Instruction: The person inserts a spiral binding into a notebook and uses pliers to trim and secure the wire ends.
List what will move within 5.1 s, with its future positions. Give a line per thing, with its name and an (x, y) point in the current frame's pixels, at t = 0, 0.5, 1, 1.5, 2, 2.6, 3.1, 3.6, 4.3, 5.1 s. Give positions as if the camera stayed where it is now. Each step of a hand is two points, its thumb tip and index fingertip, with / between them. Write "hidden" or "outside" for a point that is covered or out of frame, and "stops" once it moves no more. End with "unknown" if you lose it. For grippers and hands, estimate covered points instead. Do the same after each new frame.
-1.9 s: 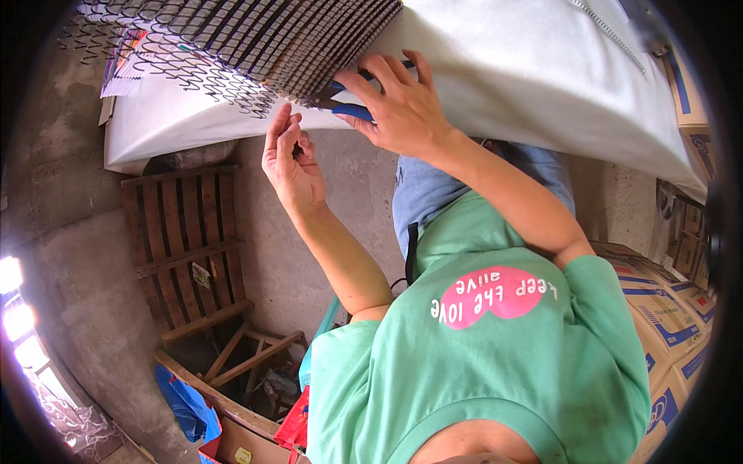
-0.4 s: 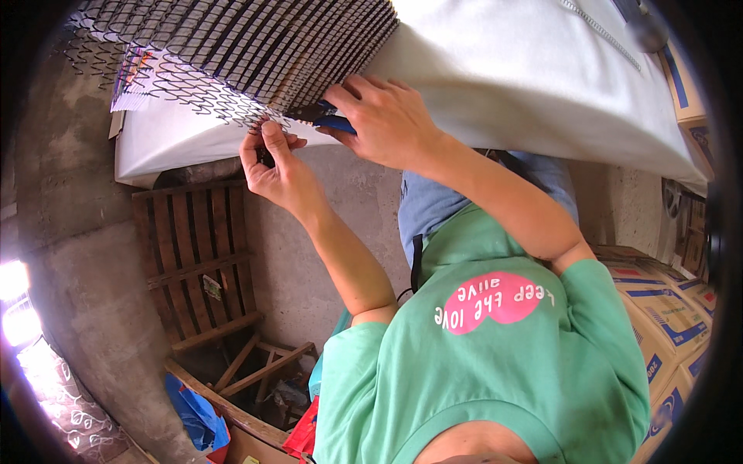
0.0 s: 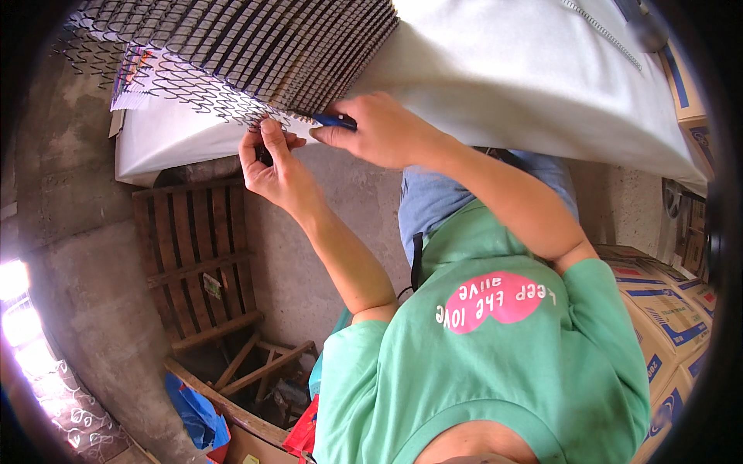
blue-handled cutting pliers: (325, 119) (320, 110) (325, 112) (329, 119) (316, 108) (319, 106) (322, 105) (335, 127) (315, 104) (309, 88)
bunch of black spiral wire offcuts: (265, 155) (267, 158) (267, 157) (264, 156) (266, 158) (266, 157) (272, 141) (257, 152) (249, 154) (248, 158)
left hand: (265, 120)/(270, 123) (270, 123)/(273, 122) (271, 125)/(268, 120) (267, 126)/(265, 114) (271, 126)/(270, 115) (271, 125)/(270, 115) (257, 135)/(266, 123) (248, 132)/(247, 118) (258, 117)/(243, 111) (255, 119)/(247, 113)
right hand: (327, 144)/(330, 121) (335, 129)/(331, 88) (339, 126)/(336, 94) (334, 140)/(336, 116) (333, 125)/(324, 86) (334, 120)/(331, 85) (340, 122)/(327, 91) (329, 133)/(327, 104) (328, 125)/(325, 85) (330, 108)/(321, 65)

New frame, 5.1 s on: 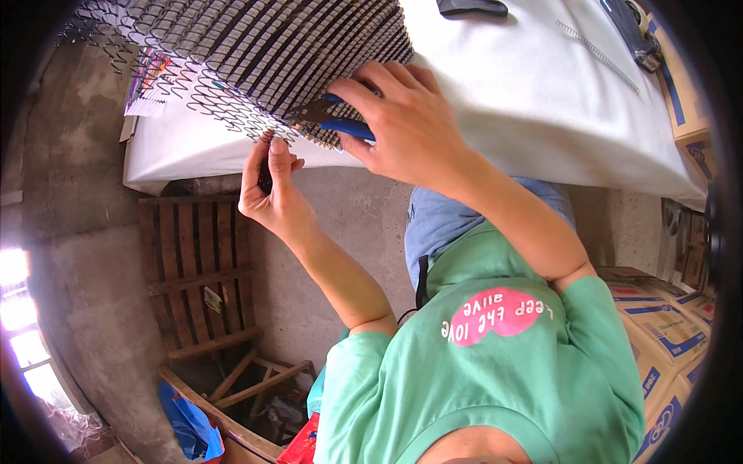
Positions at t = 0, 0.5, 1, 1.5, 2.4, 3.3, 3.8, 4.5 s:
blue-handled cutting pliers: (327, 115) (326, 120) (329, 120) (320, 116) (312, 109) (311, 102) (316, 102) (302, 99)
bunch of black spiral wire offcuts: (266, 176) (265, 177) (263, 179) (259, 173) (255, 171) (249, 163) (249, 163) (256, 170)
left hand: (275, 140)/(267, 133) (272, 143)/(268, 134) (278, 141)/(253, 131) (268, 138)/(263, 129) (269, 133)/(257, 123) (263, 126)/(251, 114) (260, 124)/(251, 116) (259, 130)/(240, 124)
right hand: (346, 135)/(340, 94) (347, 137)/(340, 100) (350, 134)/(343, 104) (342, 133)/(338, 97) (335, 123)/(327, 88) (335, 120)/(329, 83) (344, 116)/(332, 84) (334, 106)/(325, 86)

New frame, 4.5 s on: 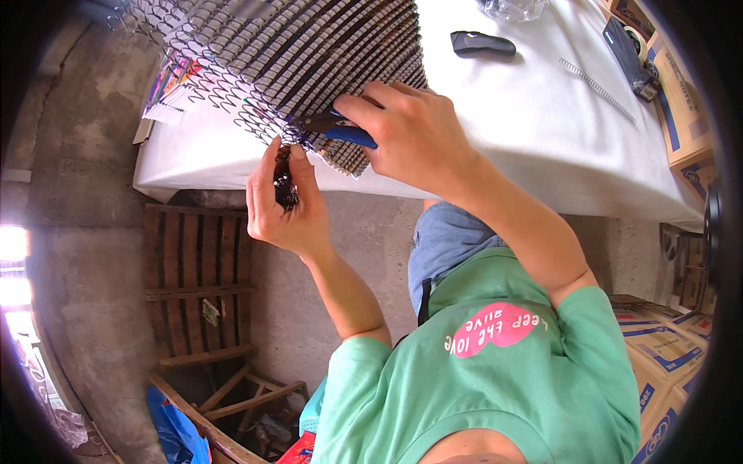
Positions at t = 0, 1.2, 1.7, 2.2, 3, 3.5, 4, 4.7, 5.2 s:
blue-handled cutting pliers: (332, 125) (574, 153) (442, 116) (337, 111) (347, 118) (331, 109) (343, 93) (340, 88) (325, 89)
bunch of black spiral wire offcuts: hidden hidden hidden (260, 123) (259, 124) (261, 126) (266, 156) (266, 168) (250, 142)
left hand: (290, 149)/(274, 141) outside (282, 134)/(230, 134) (263, 125)/(263, 117) (264, 125)/(263, 117) (260, 124)/(272, 116) (262, 130)/(264, 113) (257, 160)/(259, 136) (251, 97)/(265, 99)
right hand: (360, 134)/(354, 115) (573, 163)/(584, 136) (456, 135)/(441, 84) (365, 133)/(345, 87) (368, 132)/(354, 99) (356, 127)/(349, 91) (362, 115)/(352, 76) (363, 108)/(345, 63) (354, 107)/(338, 70)

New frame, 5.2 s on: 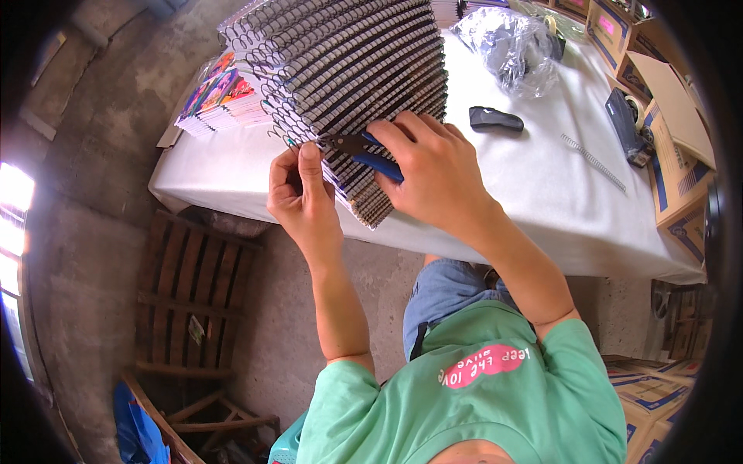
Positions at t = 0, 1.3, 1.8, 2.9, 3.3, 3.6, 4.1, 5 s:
blue-handled cutting pliers: (363, 150) (358, 138) (366, 131) (350, 113) (349, 118) (353, 114) (339, 107) (335, 99)
bunch of black spiral wire offcuts: (296, 181) (296, 183) (273, 196) (274, 169) (275, 167) (279, 166) (270, 148) (264, 146)
left hand: (306, 144)/(313, 147) (300, 147)/(302, 135) (259, 184)/(269, 173) (279, 131)/(286, 119) (277, 133)/(287, 120) (256, 154)/(274, 136) (276, 108)/(278, 100) (254, 104)/(277, 99)
right hand: (384, 169)/(377, 136) (384, 160)/(373, 118) (386, 150)/(375, 112) (379, 134)/(362, 90) (370, 135)/(366, 106) (373, 134)/(365, 96) (360, 130)/(357, 90) (361, 124)/(355, 88)

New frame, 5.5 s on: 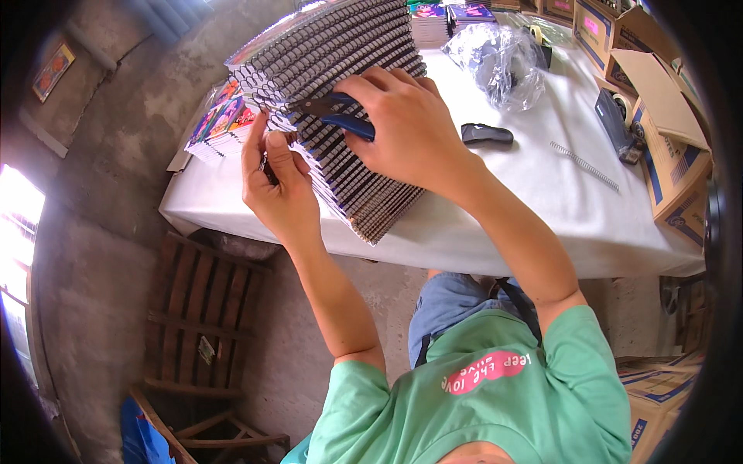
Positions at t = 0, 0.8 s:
blue-handled cutting pliers: (332, 110) (327, 93)
bunch of black spiral wire offcuts: (269, 172) (262, 150)
left hand: (271, 127)/(271, 113) (268, 108)/(266, 103)
right hand: (355, 131)/(346, 92) (349, 114)/(345, 69)

